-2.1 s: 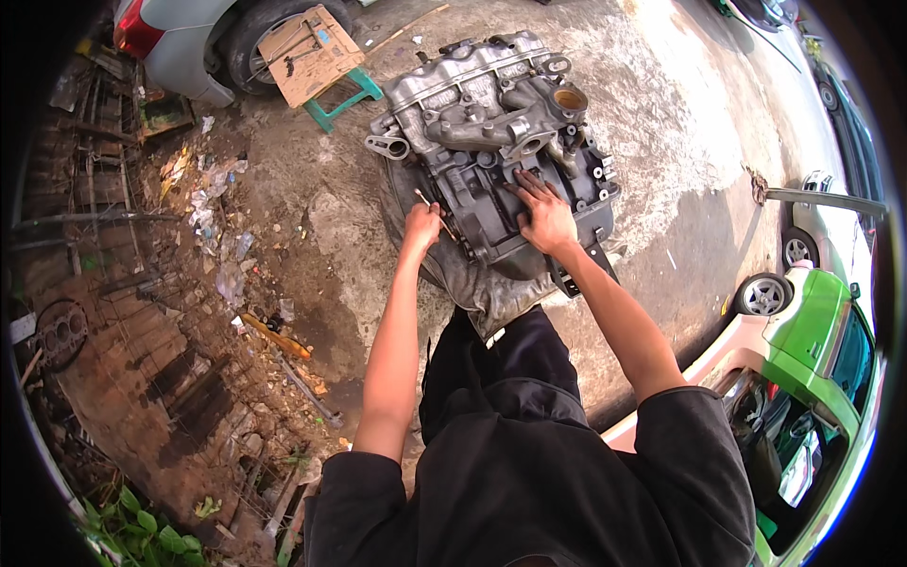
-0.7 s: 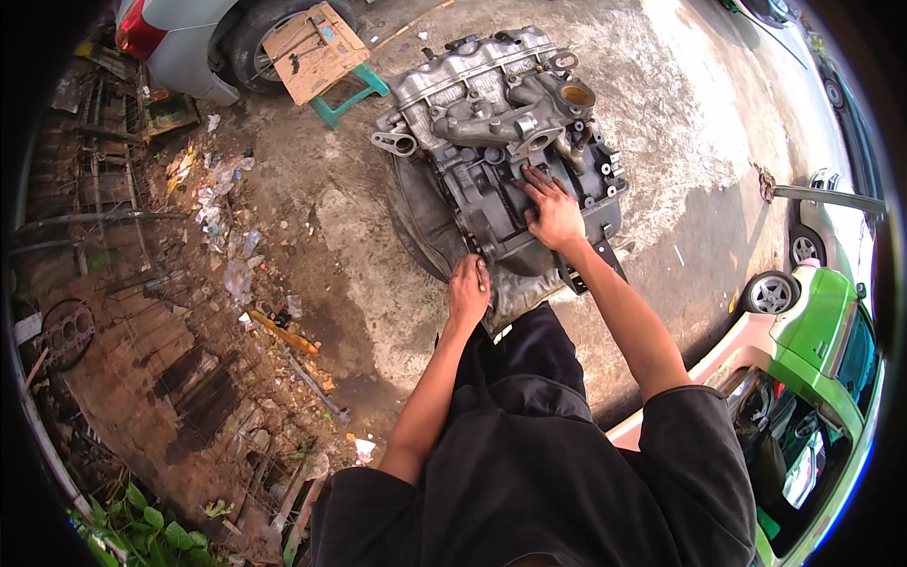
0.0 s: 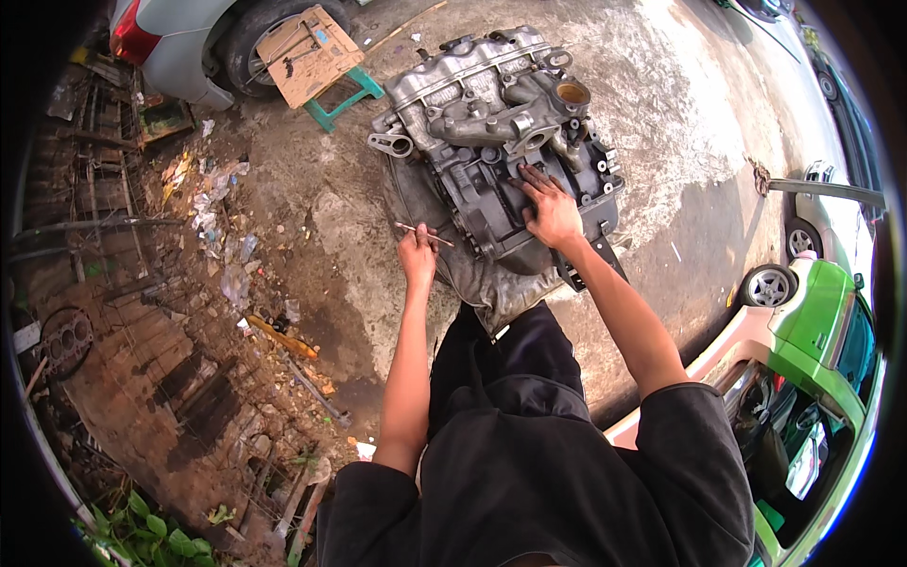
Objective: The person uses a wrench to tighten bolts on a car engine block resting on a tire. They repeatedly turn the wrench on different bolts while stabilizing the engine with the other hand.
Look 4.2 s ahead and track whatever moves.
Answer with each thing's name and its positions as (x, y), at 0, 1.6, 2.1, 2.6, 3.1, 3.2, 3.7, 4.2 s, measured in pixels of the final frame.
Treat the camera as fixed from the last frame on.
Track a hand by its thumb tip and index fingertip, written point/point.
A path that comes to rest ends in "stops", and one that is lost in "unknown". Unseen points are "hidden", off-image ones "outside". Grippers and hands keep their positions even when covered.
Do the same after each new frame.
metal wrench: (424, 234) (442, 215) (477, 283) (429, 243) (441, 213) (442, 211) (448, 212) (472, 275)
left hand: (422, 220)/(432, 232) (445, 202)/(446, 221) (481, 277)/(481, 275) (430, 235)/(440, 243) (440, 198)/(445, 217) (443, 197)/(447, 215) (451, 200)/(453, 218) (475, 278)/(476, 264)

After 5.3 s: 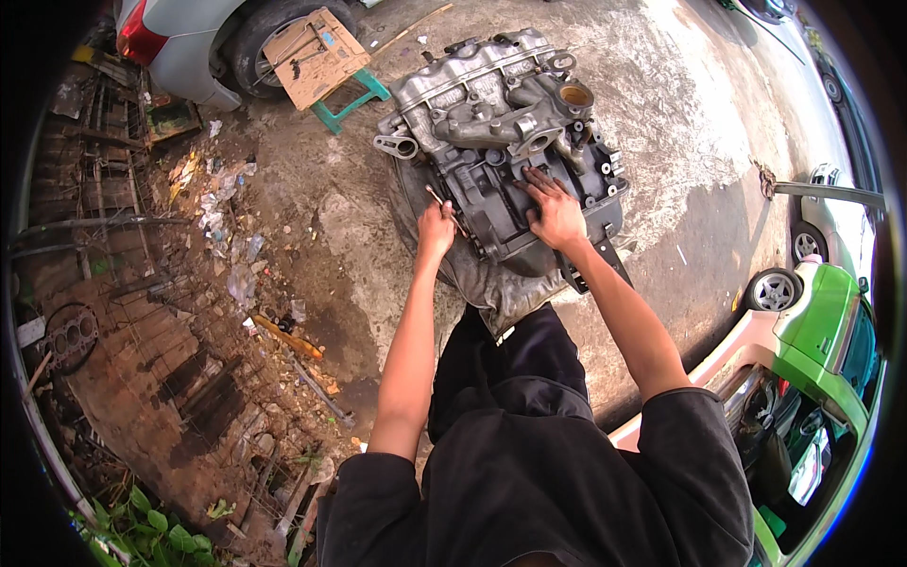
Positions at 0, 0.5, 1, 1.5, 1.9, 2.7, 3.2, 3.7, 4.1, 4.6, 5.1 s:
metal wrench: (448, 211) (447, 210) (448, 210) (450, 213) (446, 212) (445, 216) (473, 276) (434, 218) (444, 212) (446, 214) (470, 252)
left hand: (448, 199)/(449, 213) (448, 199)/(447, 212) (447, 199)/(444, 212) (455, 202)/(452, 214) (448, 205)/(446, 217) (448, 211)/(448, 221) (474, 261)/(468, 257) (435, 209)/(441, 220) (446, 201)/(450, 218) (449, 205)/(451, 223) (471, 249)/(469, 245)

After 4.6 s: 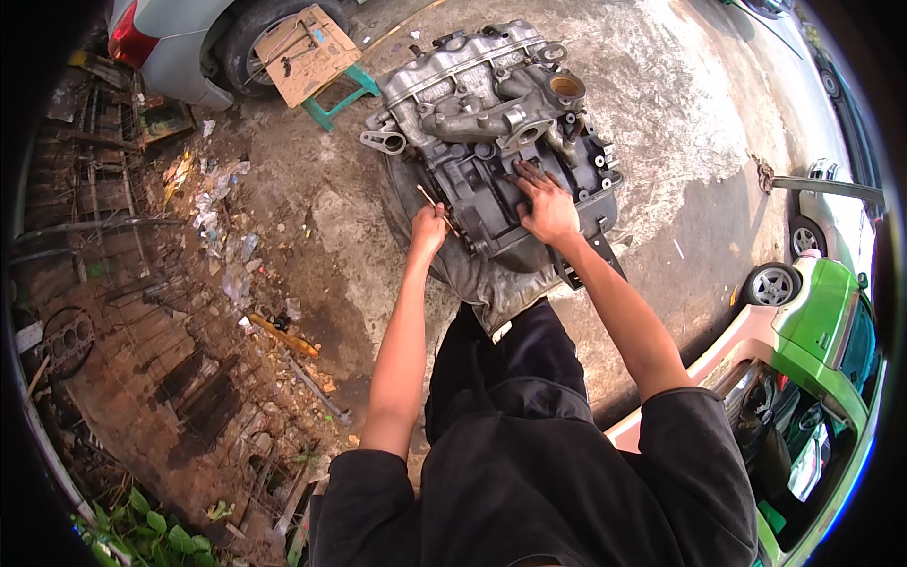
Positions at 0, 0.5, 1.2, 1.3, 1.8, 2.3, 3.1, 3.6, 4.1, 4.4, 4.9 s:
metal wrench: (438, 210) (462, 248) (430, 217) (431, 214) (437, 208) (441, 208) (433, 244) (436, 210) stops
left hand: (440, 201)/(442, 218) (463, 245)/(460, 241) (431, 208)/(437, 218) (434, 205)/(439, 217) (439, 200)/(443, 216) (444, 203)/(442, 215) (439, 242)/(444, 242) (438, 200)/(443, 214) (440, 197)/(443, 213) (442, 197)/(443, 214) (444, 206)/(446, 220)

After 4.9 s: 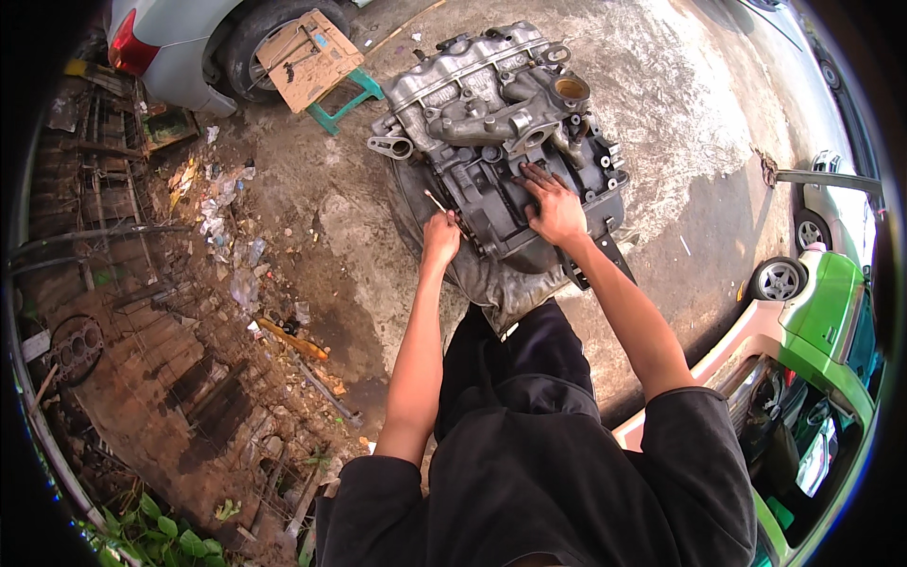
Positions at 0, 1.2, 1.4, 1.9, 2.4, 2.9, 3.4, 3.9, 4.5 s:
metal wrench: (446, 213) (446, 214) (443, 212) (440, 210) (447, 212) (475, 272) (431, 221) (444, 213) (450, 213)
left hand: (451, 208)/(454, 223) (449, 207)/(452, 221) (446, 206)/(452, 221) (446, 202)/(450, 217) (452, 207)/(454, 219) (475, 273)/(476, 258) (429, 212)/(441, 221) (441, 202)/(453, 218) (451, 208)/(457, 220)

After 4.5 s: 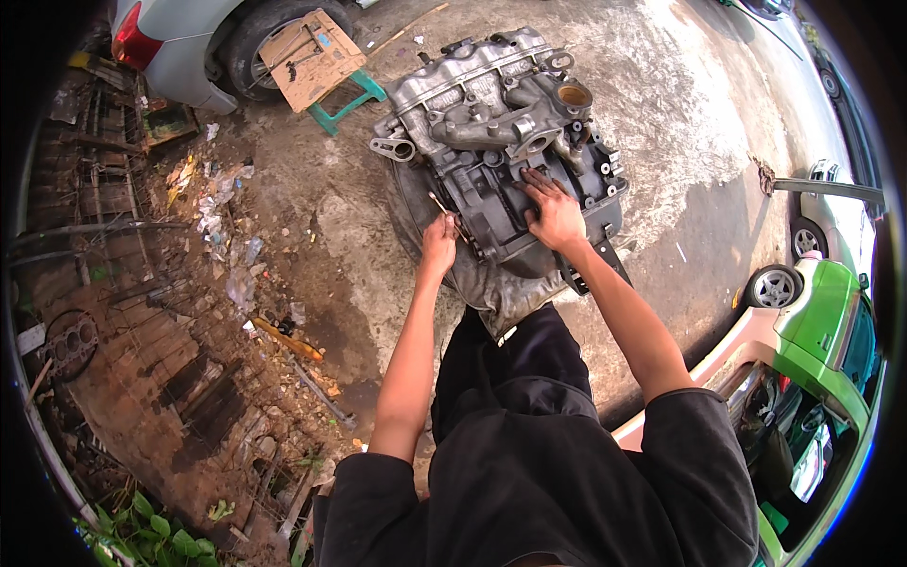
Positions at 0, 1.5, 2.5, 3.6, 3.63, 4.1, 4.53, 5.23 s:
metal wrench: (449, 217) (443, 216) (446, 214) (449, 216) (451, 218) (454, 272) (437, 221) (448, 215)
left hand: (451, 211)/(456, 223) (432, 194)/(438, 210) (441, 197)/(438, 208) (446, 203)/(446, 212) (449, 204)/(448, 213) (456, 276)/(455, 271) (425, 205)/(432, 215) (440, 193)/(445, 209)

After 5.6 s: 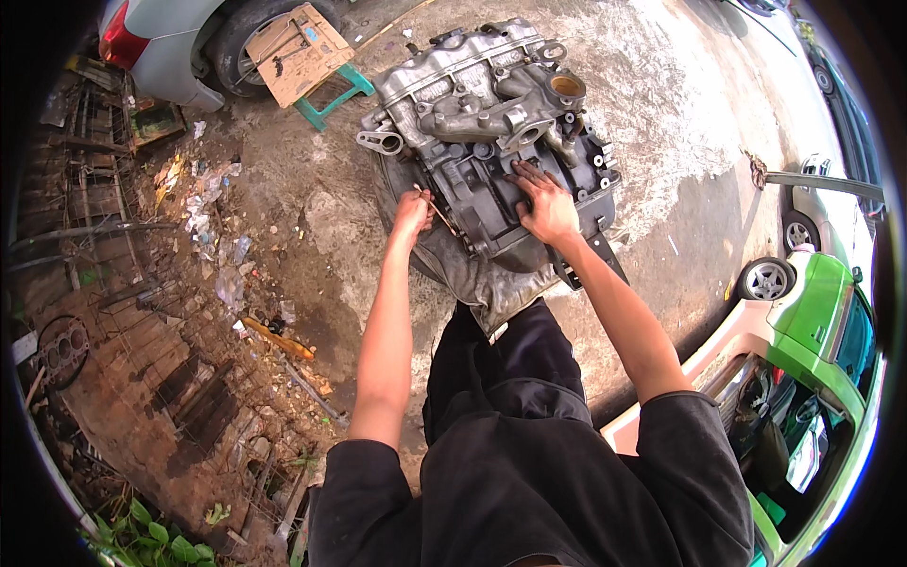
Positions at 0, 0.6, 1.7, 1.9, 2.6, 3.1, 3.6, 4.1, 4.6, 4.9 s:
metal wrench: (437, 210) (442, 211) (424, 238) (420, 218) (432, 211) (438, 208) (437, 207) (466, 257) (417, 239) (426, 215)
left hand: (427, 186)/(431, 200) (435, 195)/(439, 202) (416, 236)/(422, 238) (401, 200)/(413, 211) (421, 185)/(427, 201) (430, 185)/(432, 200) (431, 187)/(434, 201) (468, 256)/(468, 250) (408, 235)/(416, 235) (412, 194)/(424, 206)

